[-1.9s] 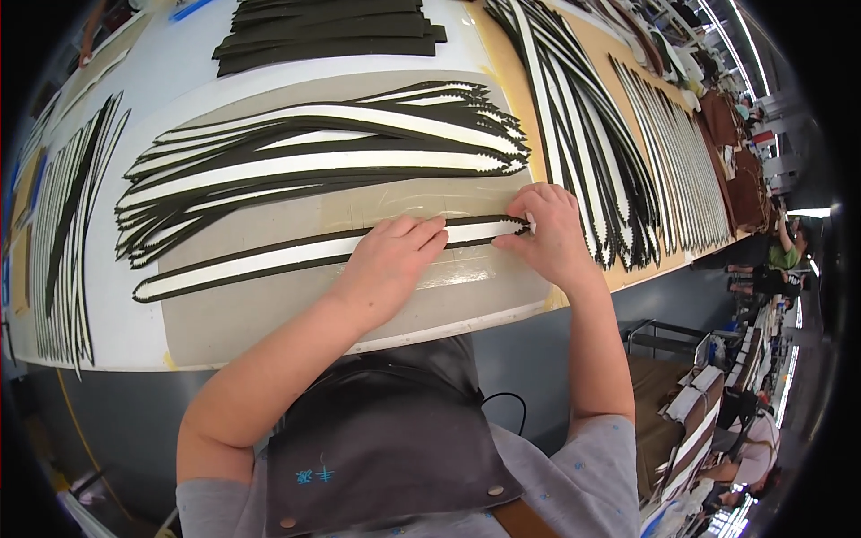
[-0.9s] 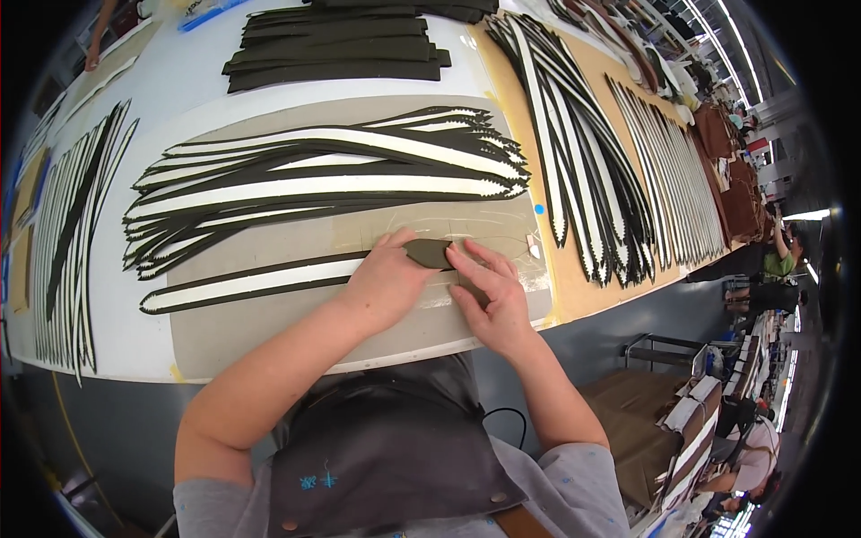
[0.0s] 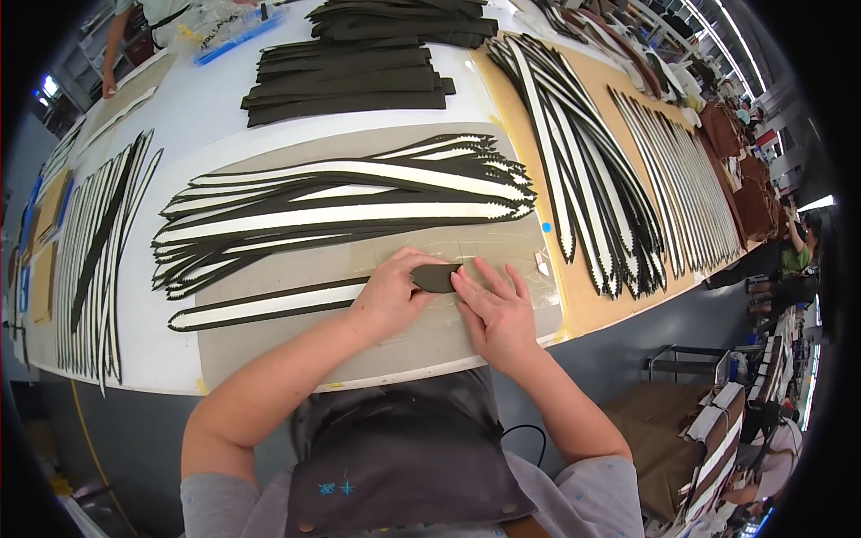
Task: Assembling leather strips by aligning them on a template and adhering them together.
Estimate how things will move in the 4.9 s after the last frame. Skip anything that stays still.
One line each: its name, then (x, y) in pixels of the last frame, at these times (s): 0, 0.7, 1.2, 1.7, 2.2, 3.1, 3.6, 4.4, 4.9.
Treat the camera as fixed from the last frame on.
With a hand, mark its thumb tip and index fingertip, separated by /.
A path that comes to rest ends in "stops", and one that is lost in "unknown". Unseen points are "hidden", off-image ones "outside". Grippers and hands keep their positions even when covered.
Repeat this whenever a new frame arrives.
left hand: (441, 294)/(447, 266) (403, 303)/(412, 278) (399, 302)/(410, 282) (396, 305)/(410, 287) (385, 305)/(412, 286) (390, 304)/(414, 284) (382, 310)/(395, 287) (374, 315)/(402, 287) (413, 325)/(425, 290)
right hand: (466, 305)/(454, 278) (473, 306)/(459, 276) (472, 313)/(457, 280) (466, 311)/(455, 284) (475, 287)/(467, 273) (432, 291)/(445, 282) (427, 298)/(427, 272) (450, 291)/(446, 263) (454, 296)/(452, 265)

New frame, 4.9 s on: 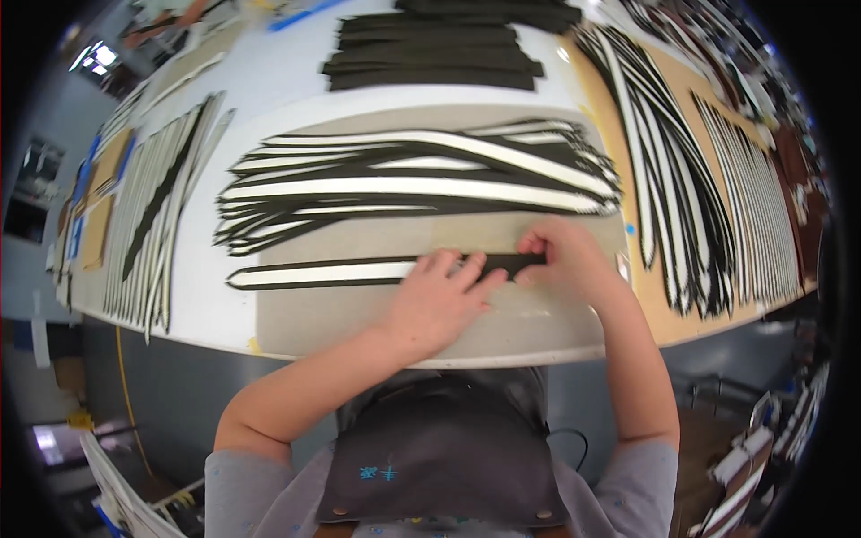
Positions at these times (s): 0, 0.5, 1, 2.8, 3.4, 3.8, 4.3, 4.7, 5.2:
left hand: (482, 308)/(499, 274) (491, 287)/(495, 269) (495, 280)/(499, 252) (448, 287)/(465, 259) (456, 276)/(450, 247) (455, 271)/(458, 251) (438, 287)/(461, 266) (430, 285)/(455, 264) (448, 284)/(460, 265)
right hand: (526, 283)/(529, 252) (525, 277)/(538, 247) (537, 263)/(546, 259) (515, 321)/(523, 262) (529, 271)/(540, 240) (540, 271)/(545, 251) (532, 305)/(533, 271) (526, 306)/(527, 268) (535, 308)/(534, 269)

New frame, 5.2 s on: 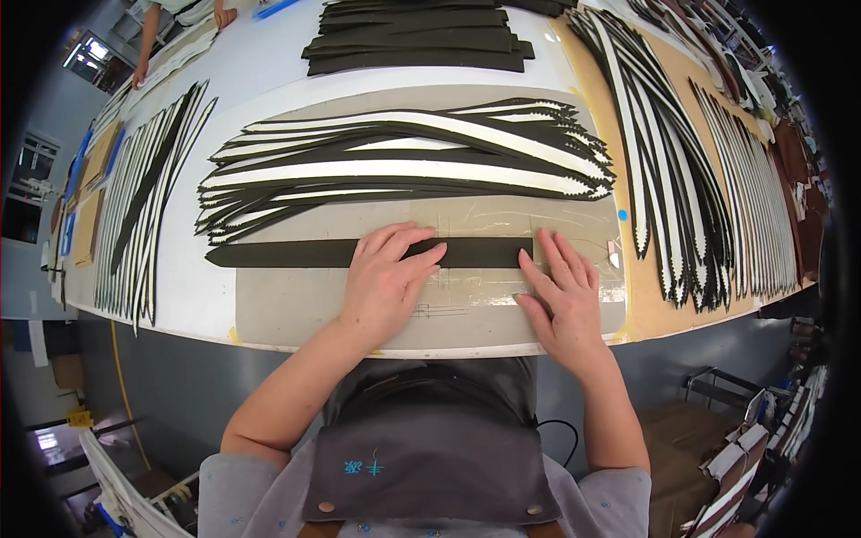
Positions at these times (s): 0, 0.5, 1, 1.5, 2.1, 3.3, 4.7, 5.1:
left hand: (431, 271)/(443, 251) (453, 290)/(472, 264) (455, 289)/(475, 263) (438, 290)/(453, 259) (431, 290)/(449, 261) (430, 289)/(444, 258) (427, 291)/(441, 256) (422, 289)/(437, 253)
right hand: (523, 297)/(522, 257) (521, 298)/(521, 256) (510, 297)/(520, 251) (516, 294)/(528, 246) (513, 295)/(524, 250) (523, 292)/(530, 243) (524, 269)/(536, 215) (519, 267)/(534, 212)

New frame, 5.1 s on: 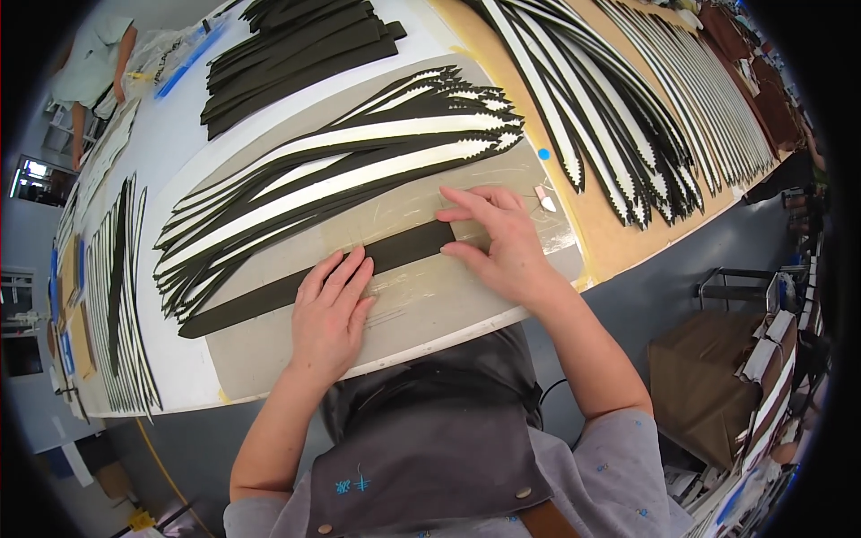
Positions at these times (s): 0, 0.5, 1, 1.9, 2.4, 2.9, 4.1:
dark leather strip with white backing: (312, 280) (315, 280) (313, 281) (313, 277) (289, 291) (280, 293) (279, 293)
small white chalk piece: (548, 203) (548, 203) (557, 197) (408, 216) (396, 244) (392, 234) (402, 263)
left hand: (367, 300)/(369, 262) (378, 303)/(375, 262) (381, 303)/(375, 261) (374, 306)/(368, 263) (373, 299)/(372, 262) (389, 295)/(383, 258) (390, 297)/(382, 261)
right hand: (454, 247)/(444, 188) (464, 244)/(451, 187) (562, 194)/(566, 188) (415, 210)/(410, 199) (395, 236)/(402, 233) (391, 224)/(401, 222) (405, 256)/(411, 255)

